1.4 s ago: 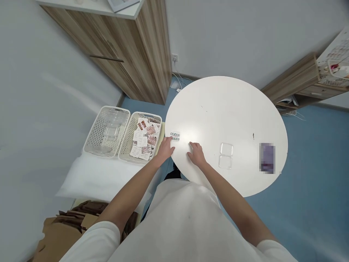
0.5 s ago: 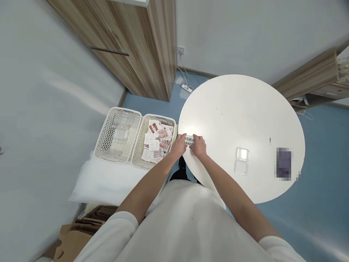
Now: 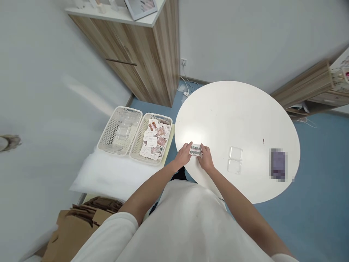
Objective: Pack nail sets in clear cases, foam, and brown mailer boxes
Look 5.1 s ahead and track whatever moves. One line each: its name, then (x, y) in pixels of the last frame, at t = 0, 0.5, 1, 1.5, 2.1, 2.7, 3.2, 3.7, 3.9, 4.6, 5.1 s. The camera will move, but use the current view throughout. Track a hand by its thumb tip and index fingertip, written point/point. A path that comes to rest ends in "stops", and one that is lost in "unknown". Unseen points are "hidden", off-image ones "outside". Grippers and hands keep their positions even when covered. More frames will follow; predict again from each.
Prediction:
white card of green press-on nails: (196, 150) (229, 170) (233, 166) (232, 165) (232, 165) (231, 171) (232, 180) (231, 190) (232, 189) (232, 188) (242, 185)
clear hinged plastic case: (235, 160) (235, 160) (235, 160) (233, 158) (233, 158) (232, 164) (233, 173) (233, 181) (233, 183) (232, 186) (242, 183)
left hand: (189, 154)/(192, 142) (221, 175)/(225, 162) (226, 171)/(229, 159) (224, 170)/(228, 158) (227, 169)/(222, 159) (227, 169)/(222, 166) (227, 177)/(223, 172) (225, 187)/(221, 180) (224, 185)/(220, 178) (226, 186)/(223, 178) (238, 189)/(232, 180)
right hand: (198, 156)/(199, 143) (231, 177)/(232, 163) (235, 173)/(235, 161) (234, 172)/(234, 160) (236, 171)/(237, 160) (235, 177)/(235, 166) (239, 183)/(238, 173) (241, 182)/(236, 174) (244, 184)/(240, 176) (244, 194)/(238, 182) (252, 192)/(246, 180)

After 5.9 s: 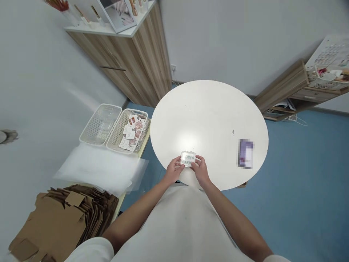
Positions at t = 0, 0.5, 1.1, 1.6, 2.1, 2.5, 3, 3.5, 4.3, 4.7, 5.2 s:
white card of green press-on nails: (188, 159) (161, 136) (158, 129) stops
clear hinged plastic case: (188, 159) (161, 136) (158, 128) stops
left hand: (184, 165)/(182, 157) (158, 141)/(157, 136) (155, 134)/(155, 129) (155, 141)/(152, 134) (152, 166)/(152, 160) (131, 184)/(131, 177) (108, 203)/(108, 195) (107, 170)/(109, 169) (109, 169)/(112, 170) (104, 171)/(110, 172) (103, 183)/(101, 180)
right hand: (193, 163)/(195, 157) (164, 141)/(168, 136) (159, 134)/(166, 129) (160, 140)/(167, 132) (162, 161)/(163, 155) (143, 175)/(144, 170) (116, 199)/(120, 193) (112, 176)/(114, 166) (113, 174)/(106, 171) (109, 167)/(103, 167) (108, 172)/(101, 170)

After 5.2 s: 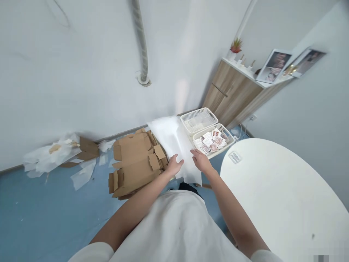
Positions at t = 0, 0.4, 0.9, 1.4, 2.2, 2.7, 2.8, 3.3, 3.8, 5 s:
white card of green press-on nails: (235, 157) (235, 157) (235, 157) (235, 157) (235, 157) (235, 157) (235, 157) (235, 157) (236, 157) (260, 230)
clear hinged plastic case: (235, 157) (235, 157) (235, 157) (235, 157) (235, 157) (235, 157) (235, 157) (235, 157) (236, 158) (260, 230)
white foam sheet: (179, 151) (206, 176) (247, 214) (257, 214) (258, 213) stops
left hand: (183, 160)/(178, 155) (199, 174)/(193, 167) (233, 202)/(230, 193) (241, 207)/(239, 196) (243, 215)/(248, 208) (246, 216)/(251, 209) (247, 219)/(252, 213) (237, 184)/(238, 173) (228, 160)/(230, 154) (246, 226)/(253, 225)
right hand: (195, 158)/(190, 151) (225, 186)/(223, 176) (276, 238)/(282, 228) (270, 238)/(280, 230) (261, 239)/(267, 228) (267, 238)/(272, 229) (268, 239)/(271, 230) (249, 203)/(249, 194) (234, 171)/(237, 163) (261, 253)/(259, 235)

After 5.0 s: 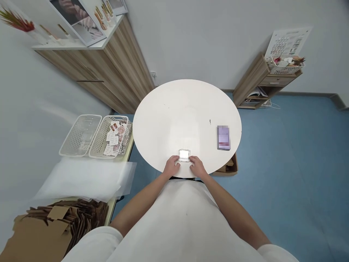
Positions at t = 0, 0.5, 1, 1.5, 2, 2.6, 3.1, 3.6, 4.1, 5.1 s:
white foam sheet: (184, 144) (184, 144) (183, 144) (183, 144) (182, 140) (180, 144) (180, 147) (177, 149) (174, 147) (178, 148)
left hand: (177, 164)/(181, 157) (179, 167)/(182, 159) (176, 162)/(181, 160) (175, 161)/(180, 159) (176, 148)/(178, 150) (180, 158)/(183, 145) (178, 163)/(179, 154) (170, 162)/(174, 155) (163, 153)/(160, 155) (175, 161)/(177, 148)
right hand: (193, 166)/(187, 158) (187, 163)/(183, 156) (184, 165)/(183, 158) (188, 163)/(185, 158) (190, 148)/(187, 147) (187, 146)/(185, 147) (183, 164)/(180, 151) (184, 160)/(180, 157) (183, 150)/(183, 151) (184, 149)/(191, 143)

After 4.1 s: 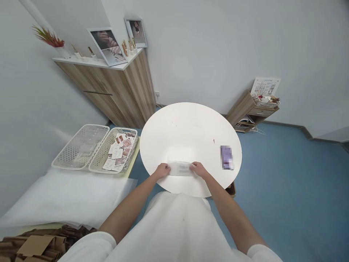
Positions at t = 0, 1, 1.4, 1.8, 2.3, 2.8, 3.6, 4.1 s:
left hand: (170, 170)/(167, 172) (182, 179)/(184, 165) (182, 179)/(188, 167) (183, 184)/(187, 170) (177, 184)/(178, 172) (170, 173)/(168, 175) (177, 178)/(179, 171) (179, 180)/(181, 169)
right hand: (191, 168)/(190, 168) (192, 167)/(197, 160) (193, 176)/(195, 175) (189, 170)/(188, 171) (185, 177)/(187, 166) (180, 181)/(181, 168) (182, 174)/(181, 167) (183, 187)/(179, 169)

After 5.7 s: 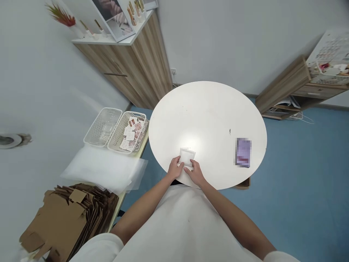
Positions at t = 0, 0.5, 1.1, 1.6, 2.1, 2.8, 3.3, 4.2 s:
white foam sheet: (187, 158) (165, 139) (157, 128) stops
flat brown cardboard mailer box: (55, 222) (55, 222) (55, 222) (55, 222) (55, 222) (29, 254) (20, 261) outside
left hand: (182, 164)/(180, 157) (161, 147)/(159, 140) (154, 138)/(154, 131) (149, 153)/(150, 148) (133, 180)/(134, 172) (73, 250)/(69, 242) (66, 252)/(75, 249) outside
right hand: (186, 170)/(190, 161) (162, 149)/(169, 141) (156, 138)/(161, 131) (159, 152)/(161, 145) (143, 176)/(142, 173) (78, 237)/(76, 225) (64, 234)/(72, 214) (65, 236)/(70, 214)

